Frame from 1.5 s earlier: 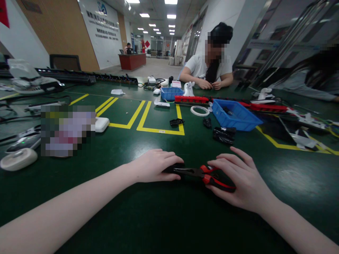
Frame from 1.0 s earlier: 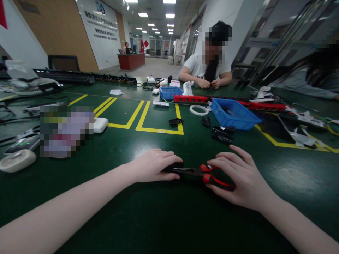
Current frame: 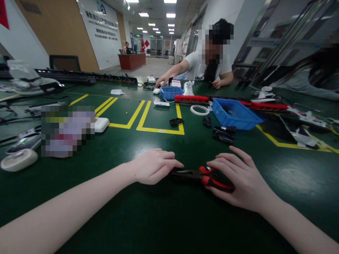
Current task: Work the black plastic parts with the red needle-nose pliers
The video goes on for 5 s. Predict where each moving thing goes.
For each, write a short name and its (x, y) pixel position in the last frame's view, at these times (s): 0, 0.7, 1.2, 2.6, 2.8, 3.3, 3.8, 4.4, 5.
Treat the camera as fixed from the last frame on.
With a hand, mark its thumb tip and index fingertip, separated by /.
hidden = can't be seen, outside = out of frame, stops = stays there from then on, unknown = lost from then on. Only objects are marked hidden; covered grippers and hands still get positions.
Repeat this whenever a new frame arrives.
black plastic part: (177, 174) (169, 174) (170, 172) stops
left hand: (175, 166)/(183, 168) (173, 182)/(183, 170) (176, 180)/(182, 167) stops

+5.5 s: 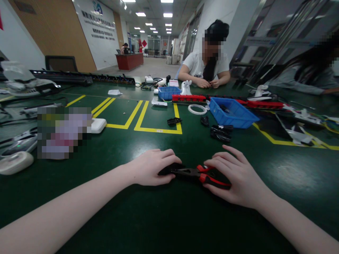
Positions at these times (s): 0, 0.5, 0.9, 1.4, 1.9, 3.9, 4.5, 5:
black plastic part: (171, 169) (172, 169) (178, 168) (180, 168) (174, 169) (171, 167) stops
left hand: (173, 176)/(181, 165) (173, 175)/(177, 168) (173, 172)/(175, 170) (173, 171)/(176, 170) (173, 174)/(177, 170) (164, 117)/(164, 126) (147, 106)/(156, 115) (158, 112)/(164, 120)

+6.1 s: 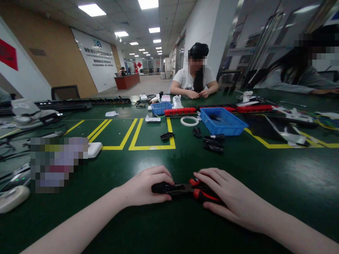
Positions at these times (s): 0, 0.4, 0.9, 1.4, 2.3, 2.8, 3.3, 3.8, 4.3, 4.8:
red and black needle-nose pliers: (195, 188) (199, 187) (203, 185) (208, 177) (201, 184) (203, 186) (203, 186) (202, 192) (202, 182) (202, 183)
black plastic part: (162, 188) (163, 185) (168, 187) (175, 185) stops
left hand: (169, 199)/(175, 187) (169, 196)/(172, 185) (168, 195)/(163, 191) (168, 192)/(172, 188) stops
right hand: (204, 201)/(193, 176) (211, 195)/(199, 175) (218, 192)/(204, 172) (216, 184)/(207, 165) (206, 189)/(200, 173) (205, 193)/(200, 175) (208, 191)/(201, 174) (208, 192)/(199, 178) (207, 186)/(200, 168) (206, 186)/(201, 172)

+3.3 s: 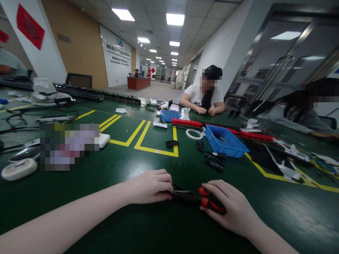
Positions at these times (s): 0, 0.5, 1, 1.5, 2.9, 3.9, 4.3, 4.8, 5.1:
black plastic part: (175, 191) (177, 191) (176, 191) (175, 191) (169, 186) (169, 188) stops
left hand: (169, 197)/(171, 194) (170, 195)/(173, 192) (170, 196)/(174, 192) (169, 196)/(173, 193) (169, 195)/(176, 181) stops

